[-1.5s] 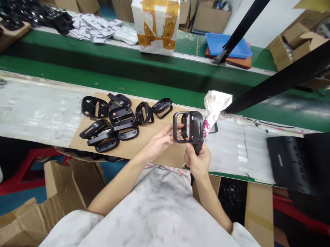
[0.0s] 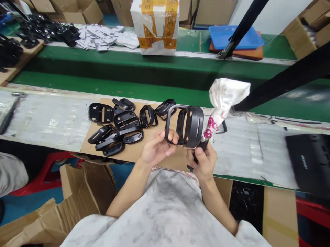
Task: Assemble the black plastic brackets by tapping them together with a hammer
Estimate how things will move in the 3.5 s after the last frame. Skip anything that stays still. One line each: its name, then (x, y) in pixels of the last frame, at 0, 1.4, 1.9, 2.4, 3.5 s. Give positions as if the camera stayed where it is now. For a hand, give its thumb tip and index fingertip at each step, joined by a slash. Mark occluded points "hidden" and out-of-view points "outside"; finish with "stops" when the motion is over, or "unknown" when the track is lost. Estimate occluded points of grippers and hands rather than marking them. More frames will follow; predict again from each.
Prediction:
hammer with white-wrapped head: (210, 129) (212, 120) (193, 136) hidden (208, 129)
black bracket with attached handle: (186, 126) hidden hidden (114, 139) (183, 127)
right hand: (194, 145)/(190, 142) (189, 138)/(192, 131) (188, 146)/(189, 145) unknown

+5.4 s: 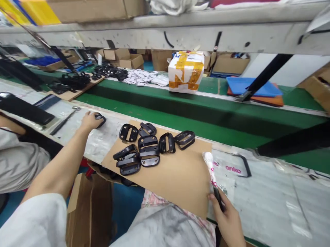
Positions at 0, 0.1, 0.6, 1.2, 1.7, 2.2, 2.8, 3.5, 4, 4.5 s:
hammer with white-wrapped head: (214, 182) (217, 179) (212, 158) stops
black bracket with attached handle: (100, 119) (104, 114) (99, 120) stops
black slotted bracket base: (185, 139) (185, 139) (186, 140) (207, 158) (206, 165) (187, 163) (195, 169) (197, 167) (196, 167) (195, 171)
black U-shaped bracket handle: (245, 163) (245, 163) (245, 163) (228, 157) (221, 148) (200, 156) (185, 169) (189, 166) (188, 166) (191, 172)
left hand: (109, 115)/(102, 116) (111, 112)/(107, 112) (185, 134)/(190, 127) (208, 146)/(199, 143) (199, 157)/(196, 149) (183, 155)/(185, 160) (190, 157)/(190, 158) (189, 155)/(193, 160) (188, 154)/(191, 161) unknown
right hand: (211, 193)/(212, 186) (214, 192)/(214, 182) (229, 180)/(224, 171) (238, 179)/(236, 176) (232, 166)/(229, 167) (209, 177)/(205, 175) (199, 188)/(192, 185) (205, 190)/(199, 182) (204, 188)/(196, 182) (201, 191)/(193, 184)

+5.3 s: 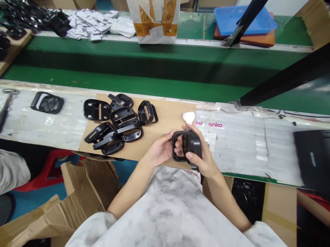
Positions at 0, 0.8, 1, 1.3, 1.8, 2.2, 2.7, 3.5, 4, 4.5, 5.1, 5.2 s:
hammer with white-wrapped head: (189, 119) (189, 119) (189, 119) (189, 119) (189, 119) (189, 119) (189, 119) (205, 134) (197, 142) (204, 141) stops
black slotted bracket base: (191, 146) (199, 140) (197, 138) (194, 138) (188, 136) (191, 140) (194, 139) (186, 130) (190, 119) (190, 119) (189, 119) (186, 119)
black U-shaped bracket handle: (175, 145) (181, 138) (178, 135) (176, 135) (170, 136) (172, 139) (176, 141) (177, 125) (182, 115) (183, 116) (183, 115) (180, 113)
left hand: (176, 129)/(179, 139) (176, 139)/(181, 145) (174, 140)/(179, 147) (174, 140)/(177, 148) (166, 130)/(173, 136) (173, 132)/(174, 138) (176, 138)/(177, 142) (176, 123)/(177, 125) (178, 119)/(181, 109) (177, 119)/(179, 108) (176, 118)/(180, 107) (177, 115)/(182, 105)
right hand: (185, 153)/(187, 125) (198, 144)/(196, 119) (197, 141)/(198, 115) (196, 140)/(195, 113) (175, 147)/(184, 112) (186, 143)/(186, 115) (187, 147)/(188, 118) (203, 141)/(205, 140) (198, 150)/(194, 145) (204, 150)/(197, 148) (202, 148)/(197, 149) unknown

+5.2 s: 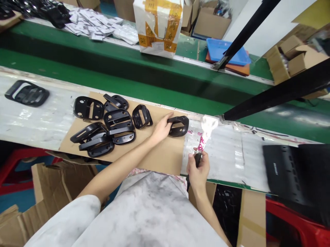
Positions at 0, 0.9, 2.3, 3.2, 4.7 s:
hammer with white-wrapped head: (194, 147) (200, 132) (194, 148) (205, 141) (189, 138)
black slotted bracket base: (178, 126) (184, 133) (182, 127) (178, 130) (175, 144)
black U-shaped bracket handle: (174, 121) (171, 131) (176, 124) (166, 127) (170, 127)
left hand: (171, 122)/(175, 114) (174, 126)/(178, 119) (170, 126)/(174, 116) (174, 123)/(177, 118) (158, 135)/(148, 140)

